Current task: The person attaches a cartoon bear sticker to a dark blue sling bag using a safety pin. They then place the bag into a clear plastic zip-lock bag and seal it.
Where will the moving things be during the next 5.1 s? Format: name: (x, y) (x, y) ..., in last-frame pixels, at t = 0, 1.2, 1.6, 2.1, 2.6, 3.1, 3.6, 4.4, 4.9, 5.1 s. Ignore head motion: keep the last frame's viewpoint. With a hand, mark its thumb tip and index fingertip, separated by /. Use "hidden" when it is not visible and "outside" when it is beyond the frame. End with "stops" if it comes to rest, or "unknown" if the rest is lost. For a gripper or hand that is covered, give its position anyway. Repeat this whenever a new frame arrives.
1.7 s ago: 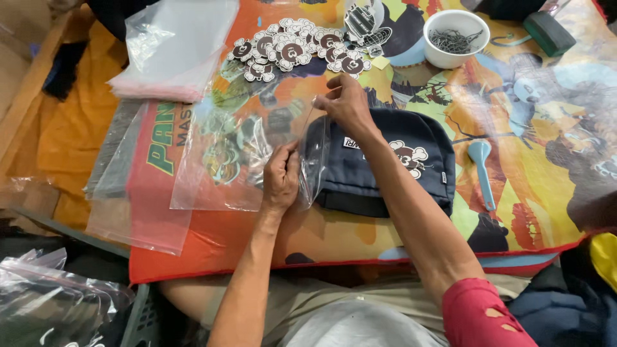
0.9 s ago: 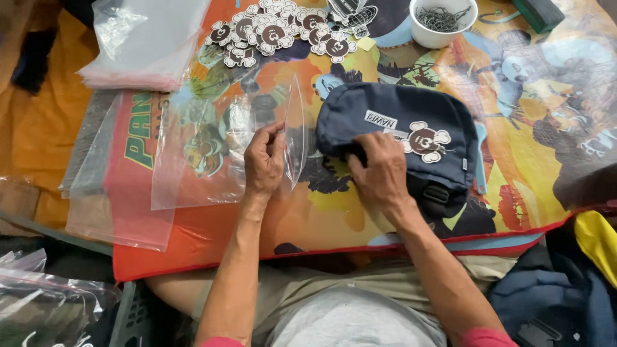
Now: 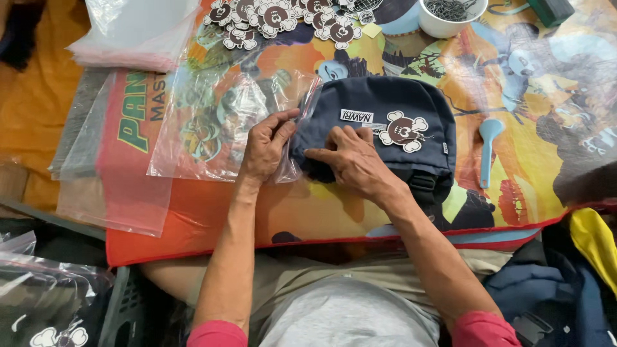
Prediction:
dark blue sling bag: (375, 135) (370, 136) (369, 133) (357, 132) (351, 133) (347, 129) (342, 131) (343, 137) (338, 136) (338, 137)
clear plastic zip-lock bag: (229, 125) (226, 134) (228, 135) (223, 143) (223, 144) (213, 129) (204, 127) (220, 124) stops
left hand: (296, 122)/(302, 111) (299, 136)/(288, 124) (284, 126)/(287, 121) (292, 106)/(289, 92) (302, 105)/(295, 85) (285, 104)/(277, 95) (275, 130)/(272, 128) (290, 129)/(286, 131) (284, 132)/(282, 132) (283, 133)/(280, 132)
right hand: (329, 156)/(307, 154) (298, 183)/(299, 165) (302, 170)/(299, 160) (298, 193)/(293, 170) (405, 132)/(424, 100) (411, 134)/(430, 110) (399, 141)/(422, 114) (378, 111)/(404, 66) (304, 89)/(294, 59) (298, 86)/(291, 76)

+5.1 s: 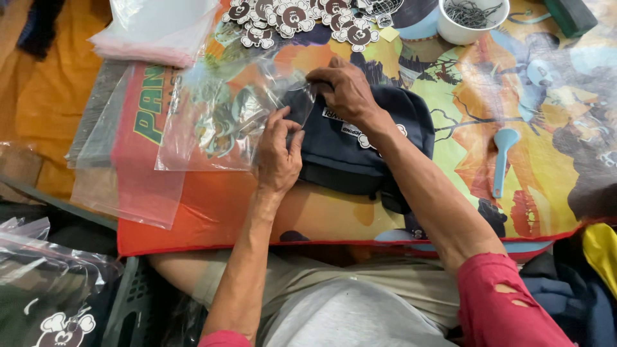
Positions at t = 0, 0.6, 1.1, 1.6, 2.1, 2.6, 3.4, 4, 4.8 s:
dark blue sling bag: (353, 138) (354, 140) (346, 138) (360, 136) (351, 139) (324, 140) (323, 143) (315, 139) (310, 139)
clear plastic zip-lock bag: (234, 116) (244, 110) (241, 123) (256, 131) (249, 136) (248, 133) (245, 139) (244, 136) (244, 134)
left hand: (299, 131)/(296, 130) (284, 174)/(285, 166) (312, 180)/(311, 169) (337, 190)/(336, 180) (319, 86)/(319, 87) (328, 80)/(329, 79) (315, 177)/(298, 149) (336, 159)/(319, 144) (320, 101)/(318, 103)
right hand: (315, 85)/(308, 75) (321, 78)/(330, 79) (362, 74)/(374, 53) (420, 113)/(414, 96) (402, 105)/(399, 87) (378, 105)/(376, 91) (385, 146)/(406, 117) (350, 154)/(375, 124) (355, 135)/(384, 102)

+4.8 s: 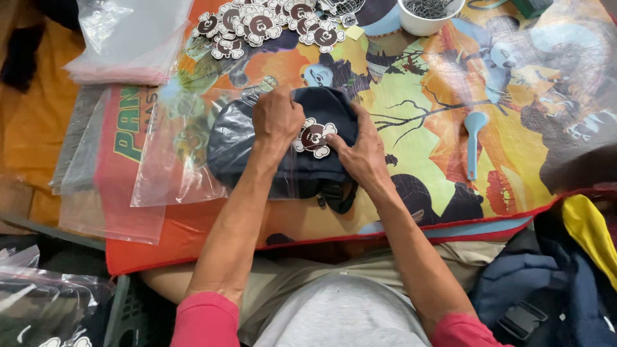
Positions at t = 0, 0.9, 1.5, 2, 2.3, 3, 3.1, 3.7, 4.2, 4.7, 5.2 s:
dark blue sling bag: (283, 142) (266, 142) (261, 134) (266, 131) (260, 130) (274, 138) (272, 140) (250, 136) (253, 131) (265, 126) (251, 123)
clear plastic zip-lock bag: (220, 144) (209, 135) (220, 123) (223, 121) (221, 123) (234, 130) (232, 132) (231, 126) (237, 124) (252, 120) (242, 118)
left hand: (291, 104)/(290, 107) (294, 97)/(295, 97) (307, 100)/(304, 93) (300, 148)/(299, 141) (302, 148)/(303, 140) (320, 121)/(310, 107) (319, 121)/(310, 112) (317, 124)/(315, 117) (315, 148)/(302, 137) (290, 173)/(286, 161) (281, 169)/(286, 159)
right hand: (327, 134)/(352, 99) (319, 133)/(328, 99) (315, 127)/(310, 101) (321, 126)/(336, 101) (315, 120)/(335, 102) (337, 130)/(343, 116) (337, 133)/(343, 112) (313, 126)/(314, 113) (318, 135)/(326, 118) (315, 155)/(332, 135) (308, 135)/(326, 120)

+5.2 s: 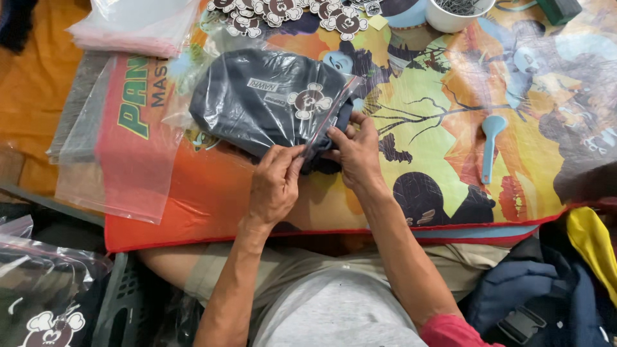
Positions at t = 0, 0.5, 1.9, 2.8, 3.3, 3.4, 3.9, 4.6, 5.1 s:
dark blue sling bag: (271, 107) (269, 104) (284, 109) (268, 107) (274, 111) (275, 112) (272, 113) (269, 112) (266, 112)
clear plastic zip-lock bag: (262, 101) (261, 100) (281, 108) (270, 104) (277, 108) stops
left hand: (299, 158)/(305, 148) (304, 164)/(301, 144) (210, 118)/(199, 110) (187, 86)/(199, 106) (230, 107)/(205, 98) (231, 105)/(201, 76) (262, 93)/(238, 56) (360, 116)/(355, 97) (358, 119)/(355, 98)
right hand: (327, 125)/(346, 111) (320, 124)/(348, 110) (367, 127)/(361, 120) (339, 132)/(346, 129) (337, 133)/(343, 130) (337, 134)/(343, 131) (354, 130)/(367, 117) (342, 148)/(359, 132) (346, 152)/(361, 127)

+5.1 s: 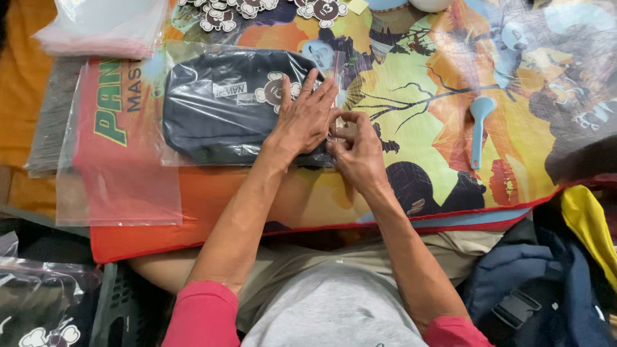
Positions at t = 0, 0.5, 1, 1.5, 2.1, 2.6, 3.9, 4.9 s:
left hand: (340, 109)/(336, 87) (345, 113)/(343, 86) (345, 111)/(347, 86) (345, 111)/(348, 82) (344, 109)/(347, 83) (345, 109)/(345, 81) (335, 53)/(336, 38) (332, 46)/(336, 29)
right hand: (328, 145)/(342, 117) (352, 65)/(354, 65) (339, 55)/(340, 56) (335, 52)/(338, 43) (337, 60)/(343, 49) (337, 66)/(343, 52) (340, 59)/(351, 55) (343, 68)/(348, 57)

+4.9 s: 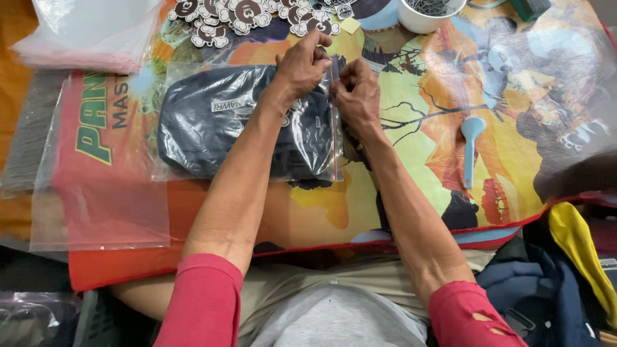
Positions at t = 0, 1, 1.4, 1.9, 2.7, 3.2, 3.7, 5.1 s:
dark blue sling bag: (246, 122) (244, 121) (244, 124) (244, 124) (245, 129) (249, 143) (248, 145) (255, 147)
clear plastic zip-lock bag: (249, 120) (247, 120) (249, 122) (248, 122) (248, 126) (252, 138) (252, 141) (258, 144)
left hand: (326, 65)/(330, 48) (323, 86)/(317, 71) (327, 126)/(324, 96) (333, 122)/(326, 97) (323, 73)/(329, 56) (324, 75)/(325, 60) (330, 84)/(332, 71) (334, 99)/(337, 74)
right hand: (337, 86)/(342, 76) (329, 80)/(339, 75) (331, 92)/(340, 83) (335, 83)/(343, 77) (334, 88)/(348, 78) (334, 93)/(343, 82) (332, 93)/(344, 85) (339, 106)/(352, 99)

